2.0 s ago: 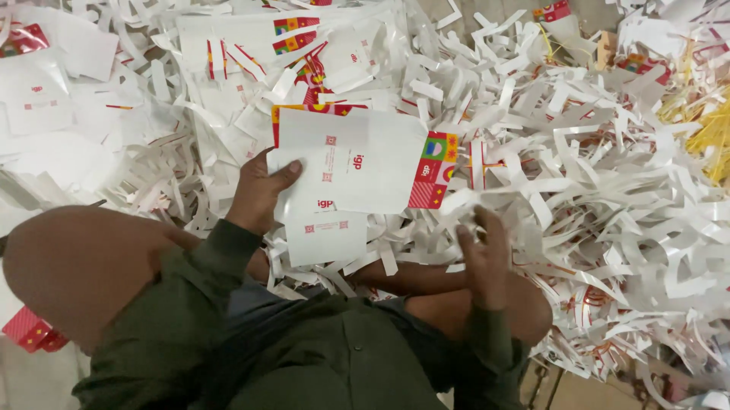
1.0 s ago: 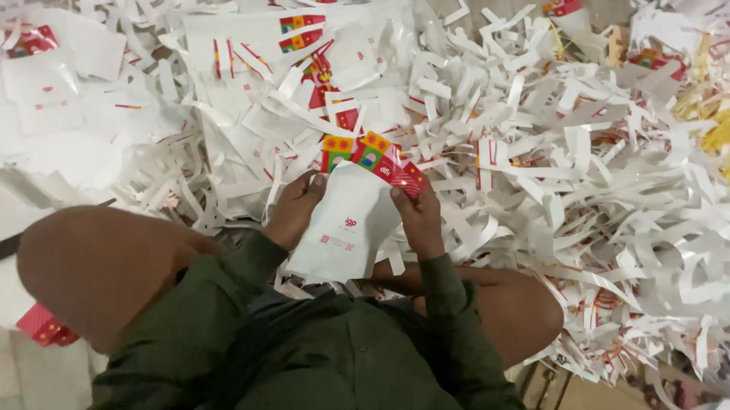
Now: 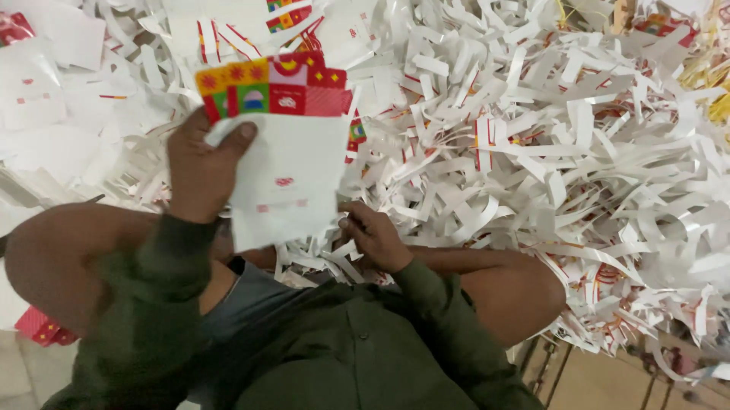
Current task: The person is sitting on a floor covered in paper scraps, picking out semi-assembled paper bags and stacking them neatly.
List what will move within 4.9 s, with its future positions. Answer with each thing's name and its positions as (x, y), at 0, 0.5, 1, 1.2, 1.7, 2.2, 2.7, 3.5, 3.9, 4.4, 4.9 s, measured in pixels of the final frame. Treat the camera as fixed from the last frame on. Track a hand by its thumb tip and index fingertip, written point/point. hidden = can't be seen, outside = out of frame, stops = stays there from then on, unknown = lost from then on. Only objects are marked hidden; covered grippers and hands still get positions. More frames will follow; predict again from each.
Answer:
stack of white igp paper bags: (283, 148) (130, 71) (104, 47) (110, 28) (99, 21) (238, 89) (309, 145) (200, 96) (209, 86) (72, 8) (40, 49)
white igp bag with colourful band: hidden (249, 153) (264, 155) (280, 171) (280, 149) (169, 225) outside outside outside hidden hidden
left hand: (251, 128)/(248, 110) (55, 69)/(49, 54) (67, 48)/(52, 20) (67, 16)/outside (78, 24)/outside (213, 87)/(203, 77) (309, 172)/(289, 134) (170, 95)/(151, 97) (132, 79)/(127, 55) (1, 36)/(27, 21) outside
right hand: (345, 230)/(339, 207) (603, 191)/(638, 179) (335, 154)/(340, 136) (345, 182)/(353, 177) (453, 145)/(439, 129) (450, 151)/(448, 140) (384, 119)/(384, 107) (333, 159)/(335, 121) (265, 137)/(274, 127) (257, 186)/(250, 190) (388, 154)/(393, 137)

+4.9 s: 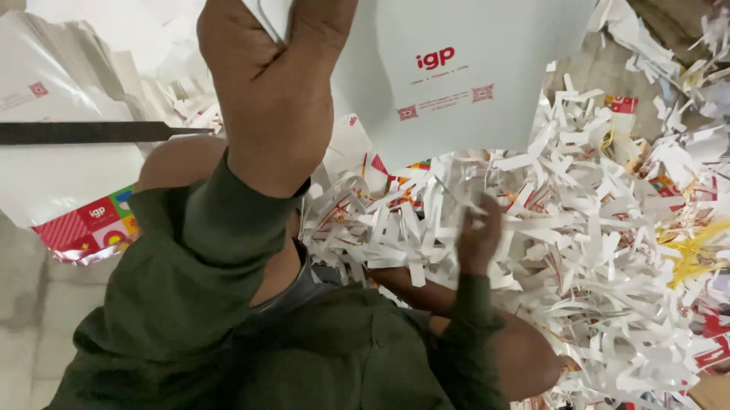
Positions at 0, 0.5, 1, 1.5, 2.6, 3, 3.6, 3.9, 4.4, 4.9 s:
stack of white igp paper bags: (445, 51) (418, 38) (471, 11) (441, 203) (501, 22) (500, 41) (526, 78) (513, 79) (493, 77) (471, 96)
white igp bag with colourful band: (359, 165) (357, 163) (380, 175) (550, 230) hidden hidden hidden hidden hidden hidden
bunch of white paper scraps: hidden hidden hidden hidden (337, 238) (325, 263) (639, 333) hidden hidden hidden
bunch of white paper scraps: hidden hidden hidden hidden hidden hidden (484, 231) (490, 207) (597, 303) (672, 379)
left hand: outside/(343, 18) (330, 8)/outside (412, 52)/(413, 6) (459, 186)/(450, 177) (401, 61)/(452, 6) (415, 66)/(466, 18) (444, 91)/(497, 41) (470, 65)/(483, 31) (456, 71)/(456, 43) (453, 54)/(456, 33)
right hand: (471, 209)/(484, 197) (394, 162)/(388, 169) (509, 199)/(508, 190) (532, 192)/(533, 185) (321, 249)/(327, 236) (322, 274)/(329, 264) (504, 259)/(499, 242) (446, 248)/(453, 207) (553, 320)/(564, 317) (577, 389)/(578, 389)

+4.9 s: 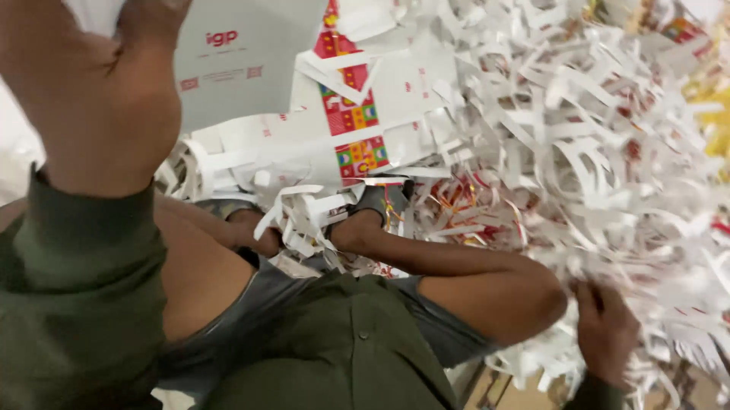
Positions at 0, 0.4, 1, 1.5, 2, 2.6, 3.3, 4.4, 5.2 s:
stack of white igp paper bags: (234, 46) (143, 17) outside outside outside outside (284, 60) (283, 117) (330, 180)
white igp bag with colourful band: (308, 162) (302, 158) (284, 172) (291, 95) (294, 177) (265, 176) (316, 164) (362, 175) (331, 206)
bunch of white paper scraps: (627, 251) (589, 220) hidden hidden hidden hidden hidden hidden hidden
left hand: (170, 11)/outside outside outside outside outside outside (266, 61)/(270, 48) (287, 150)/(284, 132) (318, 166)/(311, 161)
right hand: (575, 287)/(580, 285) (357, 177)/(369, 167) (330, 190)/(319, 194) (354, 115)/(351, 114) (332, 200)/(329, 202) (333, 177)/(328, 176) (360, 171)/(358, 166) (379, 210)/(361, 199) (353, 198)/(352, 191)

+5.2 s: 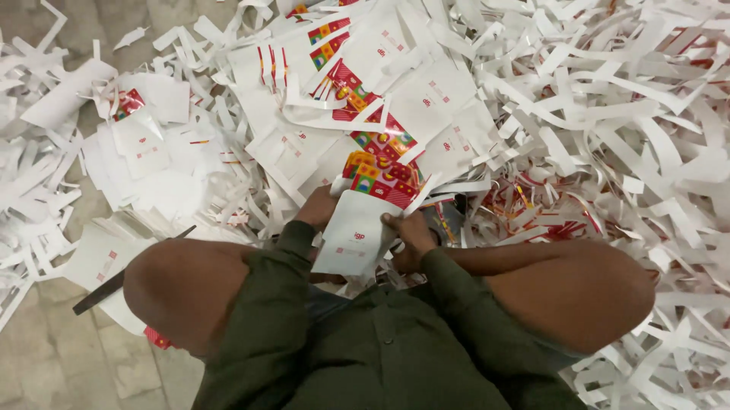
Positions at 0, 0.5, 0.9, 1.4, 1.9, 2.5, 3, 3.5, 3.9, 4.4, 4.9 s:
stack of white igp paper bags: (365, 205) (360, 200) (355, 208) (245, 148) (315, 172) (297, 166) (274, 169) (289, 181) (275, 177) (224, 162) (346, 195)
white igp bag with colourful band: (359, 225) (355, 211) hidden hidden hidden hidden hidden hidden hidden hidden hidden
left hand: (349, 195)/(346, 192) (346, 192)/(342, 183) (345, 192)/(331, 181) (242, 155)/(236, 150) (295, 178)/(292, 169) (276, 179)/(271, 172) (251, 178)/(249, 171) (272, 180)/(273, 178) (252, 172)/(256, 162) (210, 171)/(205, 162) (325, 195)/(326, 187)
right hand: (384, 216)/(385, 210) (393, 198)/(388, 193) (398, 192)/(395, 197) (398, 218)/(404, 219) (367, 218)/(375, 212) (349, 222)/(359, 217) (382, 216)/(392, 193) (360, 223)/(366, 221) (366, 216)/(362, 215) (376, 234)/(374, 232) (381, 214)/(379, 184)

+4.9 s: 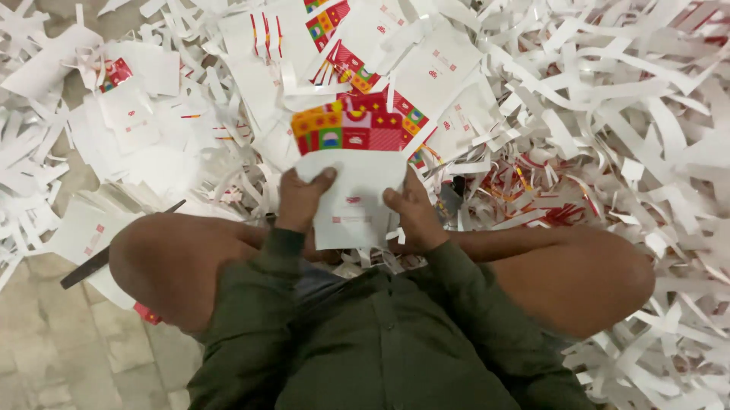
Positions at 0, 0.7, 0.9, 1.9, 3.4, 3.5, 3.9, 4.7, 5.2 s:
stack of white igp paper bags: (351, 171) (358, 181) (356, 179) (360, 182) (354, 155) (367, 167) (374, 146) (309, 214) (28, 277)
left hand: (331, 170)/(332, 163) (354, 181)/(332, 156) (351, 181)/(330, 161) (333, 161)/(323, 149) (329, 161)/(318, 150) (347, 164)/(333, 153) (346, 175)/(333, 162) (235, 291)/(225, 286) (54, 359)/(27, 338)
right hand: (386, 191)/(385, 161) (368, 187)/(377, 162) (373, 185)/(387, 162) (379, 180)/(382, 165) (402, 162)/(390, 144) (385, 175)/(390, 156) (394, 166)/(393, 153) (345, 241)/(324, 229) (100, 314)/(91, 293)

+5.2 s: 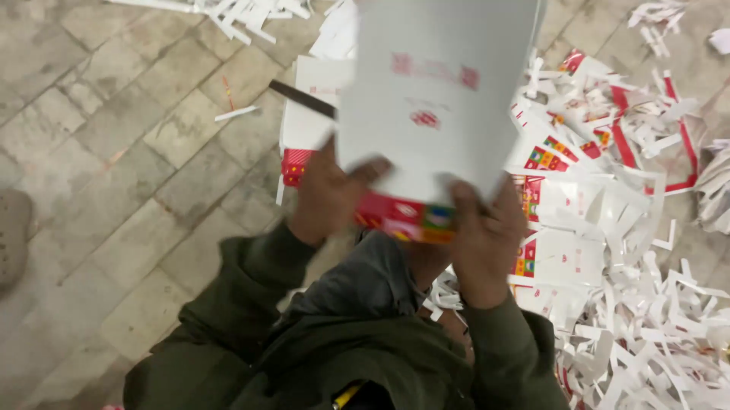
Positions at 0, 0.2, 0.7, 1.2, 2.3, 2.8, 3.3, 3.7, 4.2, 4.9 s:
stack of white igp paper bags: (428, 114) (338, 86) (315, 119) (309, 121) (351, 122) stops
long dark metal file: (314, 105) (314, 105) (314, 105) (366, 114) (375, 116) stops
white igp bag sheet with colourful band: hidden hidden hidden hidden (539, 265) (548, 266) (543, 262) (539, 273) (517, 271) (550, 280)
left hand: (384, 165)/(378, 134) (311, 114)/(310, 95) (294, 135)/(271, 115) (291, 148)/(269, 119) unknown
right hand: (461, 186)/(468, 170) (462, 168)/(479, 140) (414, 123)/(413, 114) (395, 124)/(391, 128) (533, 292)/(530, 293) (558, 291)/(547, 288) (558, 291)/(556, 284) (555, 290)/(552, 290) (538, 294)/(533, 292) (573, 307)/(573, 300)

